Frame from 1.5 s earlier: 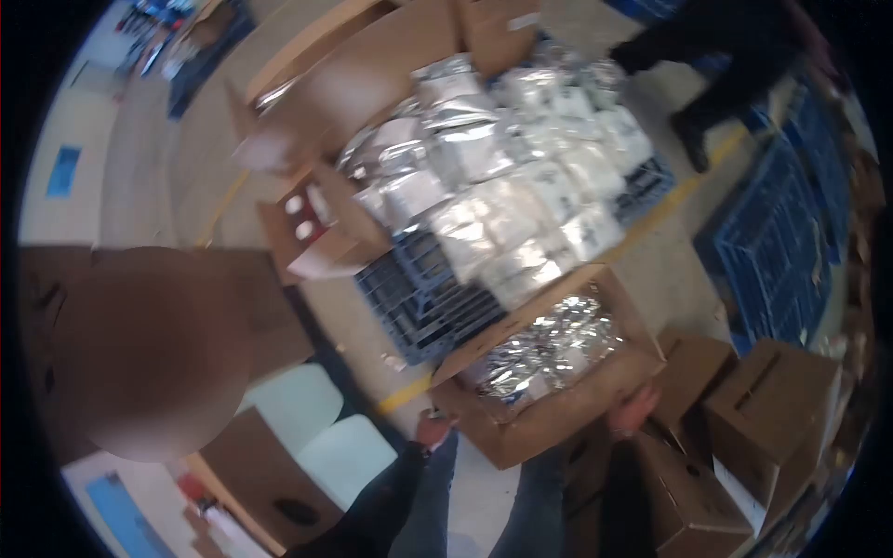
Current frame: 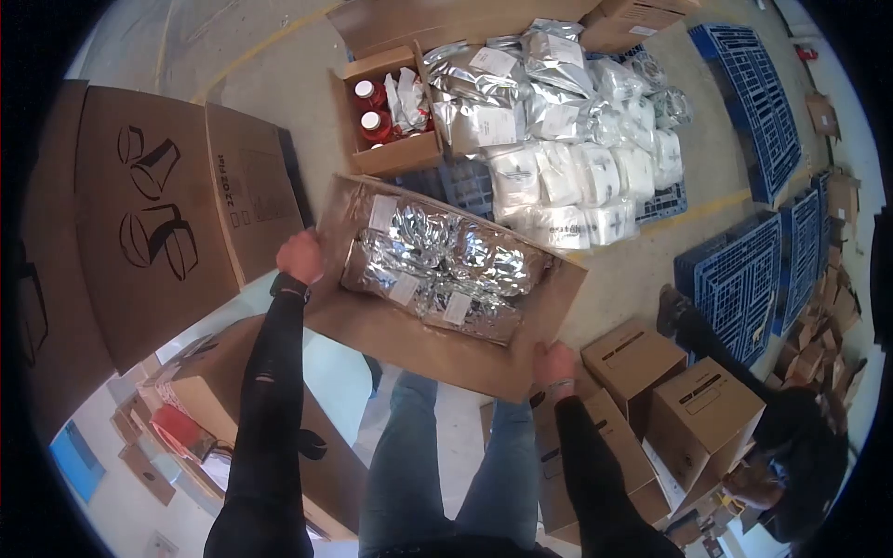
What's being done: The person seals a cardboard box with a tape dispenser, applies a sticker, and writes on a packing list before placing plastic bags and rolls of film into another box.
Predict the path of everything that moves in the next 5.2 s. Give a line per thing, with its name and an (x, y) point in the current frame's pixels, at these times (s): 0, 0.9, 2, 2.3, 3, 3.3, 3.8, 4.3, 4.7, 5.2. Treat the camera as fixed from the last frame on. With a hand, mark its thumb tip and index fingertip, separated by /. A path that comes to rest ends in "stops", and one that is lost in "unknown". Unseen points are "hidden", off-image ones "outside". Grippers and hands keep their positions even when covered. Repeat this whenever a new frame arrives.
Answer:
cardboard box of foil pouches: (440, 286) (421, 288) (403, 275) (401, 282) (401, 289) (403, 290) (400, 288) (384, 286) stops
orange tape dispenser with fragile tape: hidden hidden (182, 435) (182, 435) (268, 261) (360, 219) (361, 211) (366, 235) stops
left hand: (322, 243)/(311, 246) (436, 263)/(395, 250) (393, 271)/(347, 267) (377, 274)/(320, 262) (368, 270)/(318, 263) (382, 266)/(337, 263) (380, 269)/(351, 258) (369, 273)/(331, 282) (327, 267)/(320, 257) (353, 275)/(353, 287)
right hand: (536, 341)/(545, 352) (475, 317)/(485, 322) (447, 284)/(434, 270) (165, 403)/(164, 391) (251, 286)/(259, 267) (337, 215)/(342, 218) (340, 206)/(347, 205) (347, 227)/(347, 232) (345, 226)/(342, 233) (346, 231)/(349, 232)

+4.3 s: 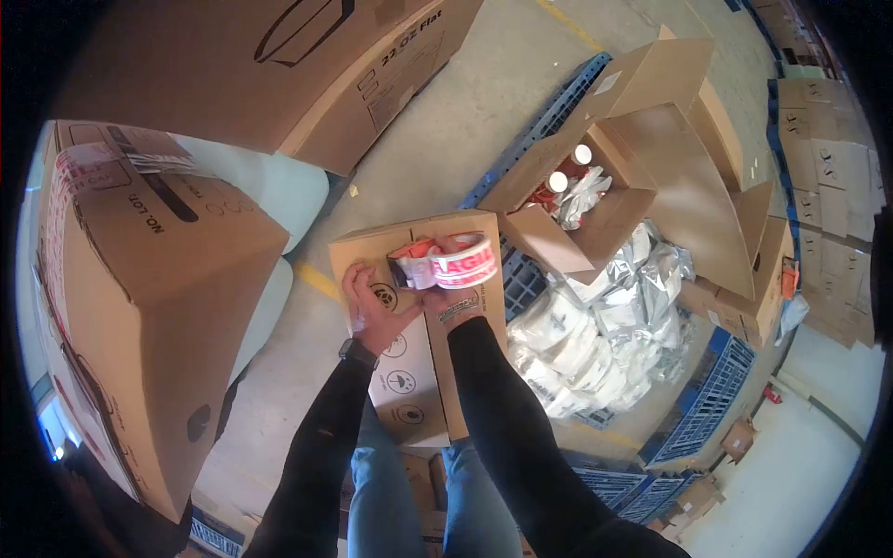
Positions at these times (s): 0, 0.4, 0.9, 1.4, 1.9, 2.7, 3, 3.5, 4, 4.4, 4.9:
cardboard box of foil pouches: (419, 328) (418, 331) (418, 331) (418, 331) (418, 326) (422, 324) (421, 324) (421, 327) (441, 329) (461, 342) (459, 348)
orange tape dispenser with fragile tape: (446, 262) (452, 256) (446, 258) (445, 261) (460, 282) (447, 203) (426, 181) (401, 189) (404, 282) (467, 476) (449, 451)
left hand: (416, 301)/(373, 266) (406, 266)/(407, 246) (404, 288)/(390, 297) (377, 288)/(369, 267) (394, 296)/(376, 221) (415, 285)/(367, 226) (415, 278)/(368, 229) (416, 278)/(368, 230) (381, 274)/(375, 239) (468, 317)/(467, 278) (465, 318)/(467, 283)
right hand: (445, 238)/(434, 239) (444, 235)/(430, 234) (436, 238)/(433, 240) (433, 244)/(428, 242) (455, 254)/(442, 261) (417, 206)/(425, 181) (391, 170)/(393, 181) (383, 193)/(392, 192) (407, 266)/(404, 244) (471, 463)/(467, 451) (465, 440)/(463, 423)

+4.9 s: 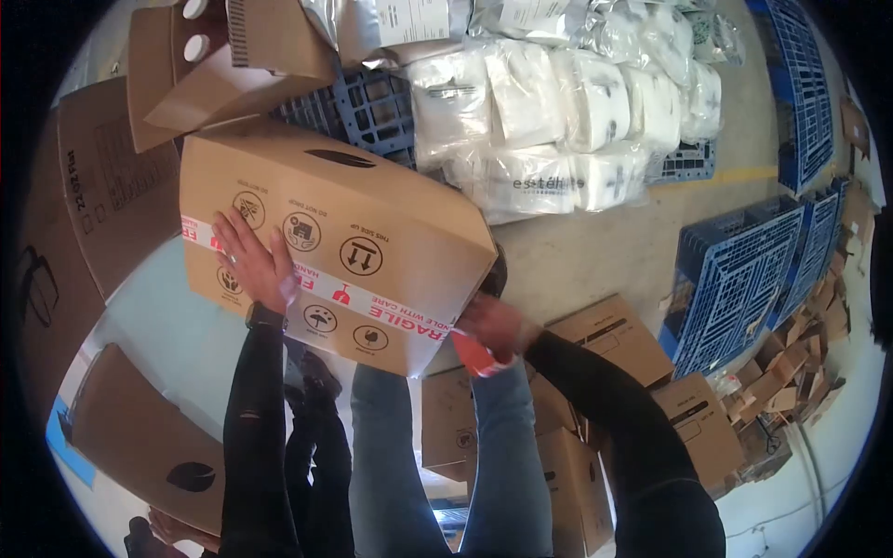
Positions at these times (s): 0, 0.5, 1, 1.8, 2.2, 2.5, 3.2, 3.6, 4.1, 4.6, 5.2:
cardboard box of foil pouches: (332, 251) (318, 252) (325, 218) (313, 249) stops
orange tape dispenser with fragile tape: (481, 352) (486, 348) (442, 386) (257, 140) (265, 124) stops
left hand: (277, 231)/(233, 210) (190, 243)/(198, 242) (215, 119)/(161, 139) (319, 404)/(295, 380) outside/(300, 543) (364, 553)/(352, 522) (316, 534)/(308, 512) (293, 532)/(285, 509) (276, 546)/(265, 523) (279, 549)/(266, 523) unknown
right hand: (481, 331)/(458, 314) (468, 326)/(491, 265) (440, 356)/(452, 326) (241, 125)/(243, 91) outside outside outside outside outside outside unknown

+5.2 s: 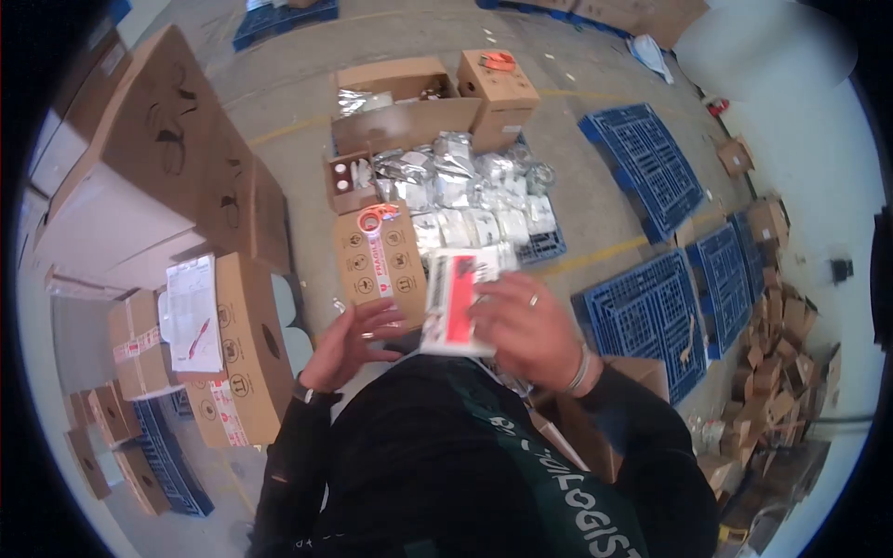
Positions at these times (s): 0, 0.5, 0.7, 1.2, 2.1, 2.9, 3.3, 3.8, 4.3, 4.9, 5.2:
red and white attention sticker: (458, 301) (388, 329) (388, 332) (383, 353) (378, 363) (397, 346) (428, 323) (395, 278) (385, 287) (379, 270) (379, 272)
yellowish sticker backing paper: hidden hidden hidden hidden hidden (371, 351) (406, 298) (355, 334) (372, 325) (391, 315) (398, 311)
left hand: (365, 308)/(390, 305) (376, 312)/(382, 298) (380, 324)/(385, 307) (381, 359)/(383, 354) (368, 376)/(375, 366) (371, 334)/(363, 316) (398, 302)/(390, 288) (336, 324)/(343, 325) (394, 290)/(385, 276) (381, 289)/(379, 285) (396, 297)/(380, 297)
right hand: (490, 337)/(484, 333) (426, 316)/(429, 289) (417, 318)/(419, 296) (416, 356)/(437, 355) (410, 372)/(426, 369) (403, 320)/(380, 304) (396, 282)/(381, 263) (393, 244)/(396, 245) (383, 262)/(382, 253) (379, 241)/(375, 226) (376, 213)/(378, 213)

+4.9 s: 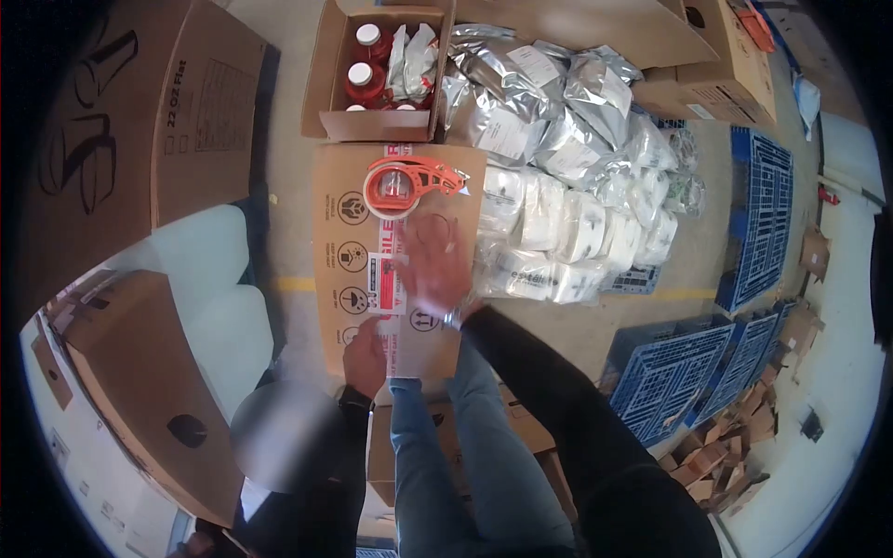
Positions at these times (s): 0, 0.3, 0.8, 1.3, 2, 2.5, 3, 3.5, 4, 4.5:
orange tape dispenser with fragile tape: (406, 184) (397, 187) (121, 457) (73, 412) (65, 406) stops
yellowish sticker backing paper: (385, 409) (400, 400) (416, 447) (458, 504) outside hidden hidden hidden hidden hidden
large empty cardboard box: hidden hidden hidden hidden outside outside (502, 539) (397, 358) (370, 386) (389, 359)
left hand: (379, 334)/(378, 319) (403, 375)/(375, 348) (395, 429)/(402, 438) (416, 477)/(446, 471) outside outside outside (545, 538)/(539, 537) outside (99, 471)/(89, 461)
right hand: (399, 259)/(400, 222) (414, 172)/(420, 169) (104, 428)/(91, 407) (66, 410)/(68, 401) unknown

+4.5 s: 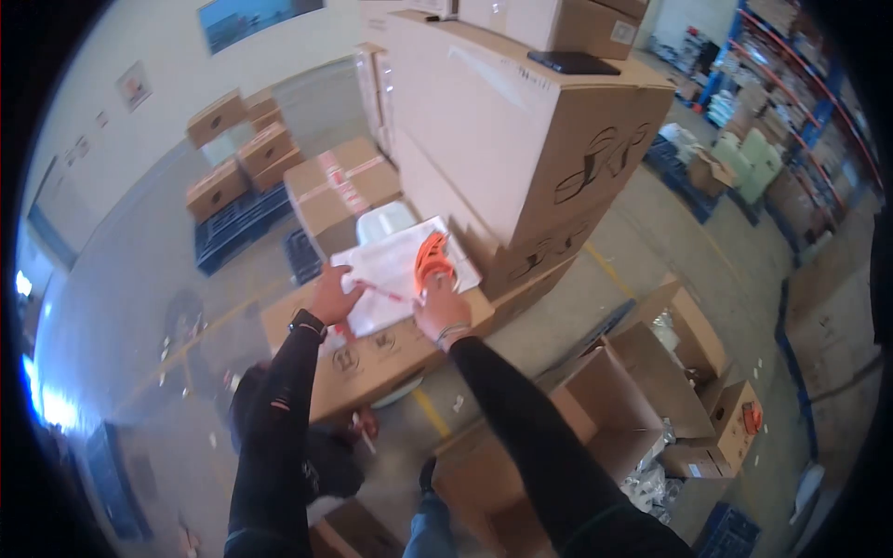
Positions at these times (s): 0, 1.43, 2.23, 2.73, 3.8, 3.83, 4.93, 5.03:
orange tape dispenser with fragile tape: (435, 268) (503, 25) stops
clipboard with packing list: (398, 276) (400, 283) (616, 417) hidden (671, 475) (671, 476) (701, 487) (700, 484)
red pen: (384, 292) (355, 301) hidden hidden hidden hidden hidden hidden
left hand: (363, 287)/(346, 265) (336, 294)/(341, 289) outside/(565, 531) unknown
right hand: (418, 297)/(432, 282) (436, 136)/(452, 113) unknown

